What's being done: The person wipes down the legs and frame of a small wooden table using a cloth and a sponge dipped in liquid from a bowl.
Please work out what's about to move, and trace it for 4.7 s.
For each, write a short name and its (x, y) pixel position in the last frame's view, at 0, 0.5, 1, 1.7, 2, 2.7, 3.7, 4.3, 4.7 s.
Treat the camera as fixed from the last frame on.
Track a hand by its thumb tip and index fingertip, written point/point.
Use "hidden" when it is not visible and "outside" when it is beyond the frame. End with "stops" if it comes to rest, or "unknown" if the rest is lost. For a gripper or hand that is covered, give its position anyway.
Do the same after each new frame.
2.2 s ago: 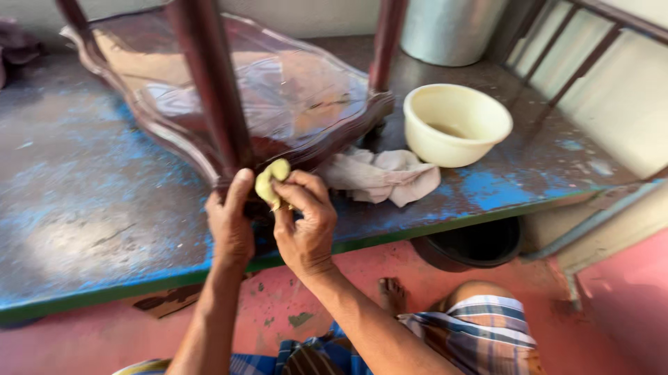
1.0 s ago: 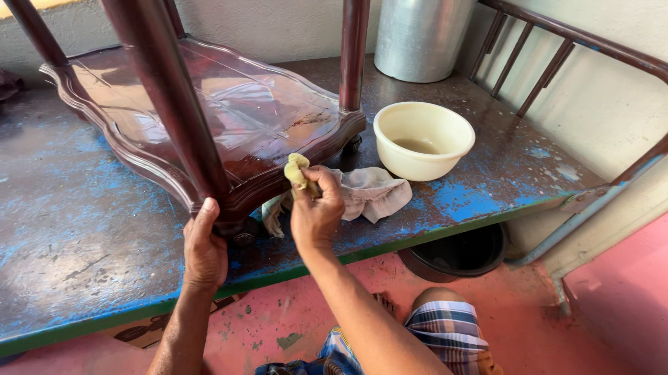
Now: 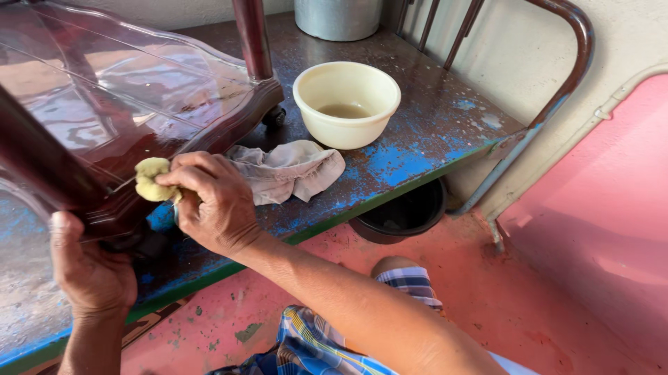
small dark red wooden table: (110, 96) (130, 95) (153, 96) (127, 93) (160, 90) (135, 92) (99, 102) (112, 110) (92, 119)
yellow sponge: (156, 180) (162, 181) (144, 189) (168, 190) (163, 185) (174, 187) (187, 195) (170, 179) (97, 198)
left hand: (60, 218)/(85, 183) (81, 215)/(98, 191) (137, 210)/(127, 189) (133, 201)/(114, 189) (134, 201)/(141, 185) (136, 201)/(122, 185) (108, 208)/(113, 183) (88, 210)/(101, 203) (61, 202)/(87, 191)
right hand: (184, 188)/(167, 182) (188, 189)/(167, 182) (182, 197)/(145, 186) (329, 303)/(351, 287) (313, 321)/(352, 301) (229, 239)/(228, 178) (211, 192)/(172, 180) (172, 195)/(166, 156) (123, 211)/(93, 188)

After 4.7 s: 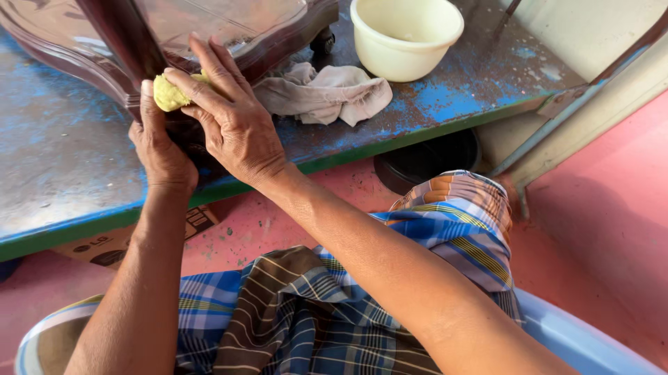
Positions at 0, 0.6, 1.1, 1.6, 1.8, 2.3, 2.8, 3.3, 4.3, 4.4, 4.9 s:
small dark red wooden table: (172, 21) outside outside outside outside outside outside outside outside outside outside
yellow sponge: (177, 91) (238, 85) (260, 85) (231, 86) (225, 77) (222, 85) (222, 91) (260, 58) (199, 62) (211, 41) (194, 92)
left hand: (142, 94)/(158, 95) (187, 107)/(207, 103) (171, 77)/(173, 78) (141, 76)/(150, 72) (135, 62)/(147, 68) (177, 88)/(171, 71) (176, 85)/(174, 67) (156, 91)/(181, 78) (162, 96)/(190, 87) (166, 98)/(193, 95) (162, 93)/(197, 89)
right hand: (196, 110)/(177, 79) (256, 95)/(231, 69) (264, 101)/(251, 77) (243, 99)/(225, 71) (231, 92)/(221, 64) (226, 100)/(217, 71) (234, 108)/(222, 76) (252, 69)/(255, 50) (217, 59)/(193, 51) (212, 45)/(202, 50) (209, 105)/(187, 88)

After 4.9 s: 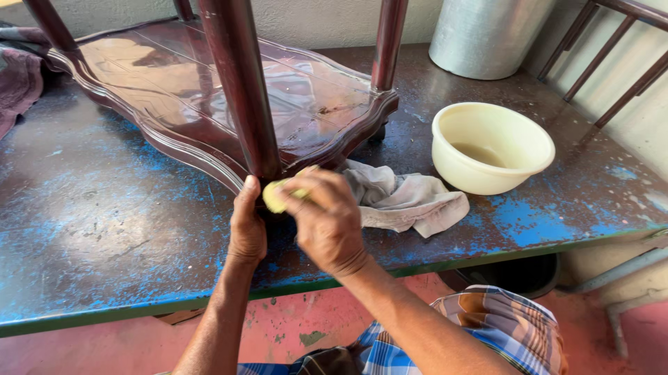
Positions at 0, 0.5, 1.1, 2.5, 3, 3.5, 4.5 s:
small dark red wooden table: (224, 89) (237, 92) (235, 94) (235, 97) (225, 83) (235, 89) (244, 90)
yellow sponge: (282, 194) (291, 192) (296, 197) (279, 213) (310, 155) (344, 128) (349, 133)
left hand: (248, 182)/(276, 174) (236, 177)/(261, 165) (237, 175)/(259, 161) (236, 175)/(269, 166) (237, 177)/(259, 169) (221, 181)/(244, 175) (189, 191)/(214, 190)
right hand: (292, 204)/(277, 192) (303, 201)/(284, 191) (320, 195)/(308, 182) (288, 222)/(277, 217) (324, 168)/(306, 157) (349, 138)/(334, 120) (354, 134)/(347, 119)

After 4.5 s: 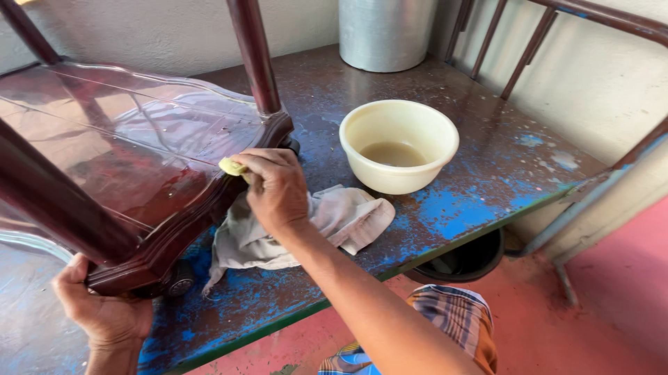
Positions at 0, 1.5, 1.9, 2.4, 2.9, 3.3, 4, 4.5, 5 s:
small dark red wooden table: (115, 141) (76, 155) (66, 160) (35, 167) (52, 166) (35, 179) (52, 162) (51, 168) (61, 160)
yellow sponge: (237, 168) (179, 195) (165, 205) (105, 227) (129, 215) (180, 189) (171, 221) (197, 201) (175, 226)
left hand: (67, 271)/(103, 261) (6, 307)/(43, 278) outside/(3, 301) (133, 266)/(42, 223) (142, 268)/(128, 230) (167, 258)/(130, 236) (129, 190)/(160, 200) (134, 186)/(177, 206) (127, 182)/(171, 207)
right hand: (245, 167)/(230, 154) (181, 200)/(183, 192) (167, 209)/(170, 200) (78, 228)/(75, 220) (140, 214)/(134, 212) (192, 182)/(181, 187) (192, 230)/(186, 219) (211, 203)/(212, 191) (199, 229)/(189, 218)

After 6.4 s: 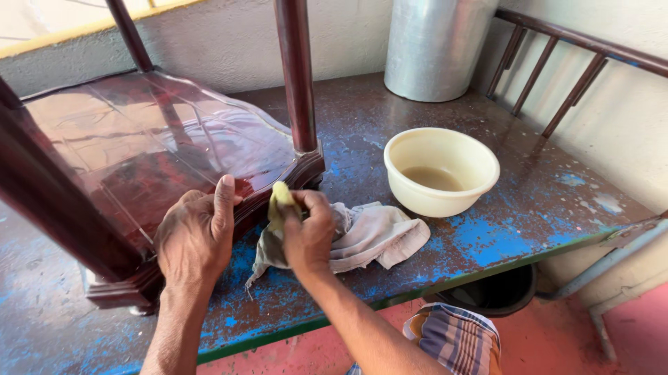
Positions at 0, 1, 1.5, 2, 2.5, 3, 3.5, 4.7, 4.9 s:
small dark red wooden table: (157, 151) (143, 151) (160, 159) (172, 151) (152, 160) (148, 152) (146, 153) (149, 161) (140, 159)
yellow sponge: (280, 203) (277, 174) (315, 172) (273, 195) (309, 180) (327, 165) (264, 169) (274, 161) (267, 153)
left hand: (227, 181)/(234, 203) (230, 193)/(216, 204) (223, 198)/(214, 205) (215, 200)/(209, 207) (215, 204)/(206, 211) (224, 197)/(215, 204) (222, 200)/(214, 209) (271, 161)/(269, 154) (273, 157)/(268, 154)
right hand: (286, 203)/(288, 196) (296, 175)/(292, 163) (318, 165)/(324, 160) (284, 199)/(280, 189) (301, 178)/(305, 171) (331, 159)/(336, 152) (248, 184)/(256, 166) (298, 169)/(311, 151) (293, 172)/(309, 151)

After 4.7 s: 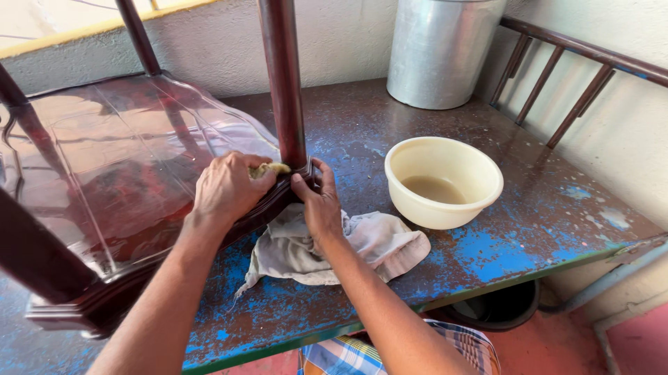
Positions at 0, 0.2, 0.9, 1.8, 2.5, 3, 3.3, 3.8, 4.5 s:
small dark red wooden table: (136, 167) (126, 165) (125, 165) (146, 167) (167, 163) (215, 154) (205, 157) (162, 157) (128, 166)
yellow sponge: (269, 169) (262, 160) (257, 178) (241, 187) (239, 177) (227, 171) (229, 193) (229, 187) (253, 180)
left hand: (266, 168)/(264, 160) (268, 164)/(263, 160) (258, 182)/(248, 182) (248, 190)/(233, 195) (244, 182)/(236, 178) (242, 176)/(230, 181) (237, 197)/(222, 194) (233, 197)/(226, 190) (248, 185)/(251, 168)
right hand: (294, 177)/(309, 158) (289, 180)/(307, 158) (284, 189)/(296, 160) (273, 204)/(289, 165) (282, 198)/(289, 168) (282, 194)/(287, 168) (282, 198)/(284, 168) (277, 200)/(281, 171) (281, 193)/(281, 168)

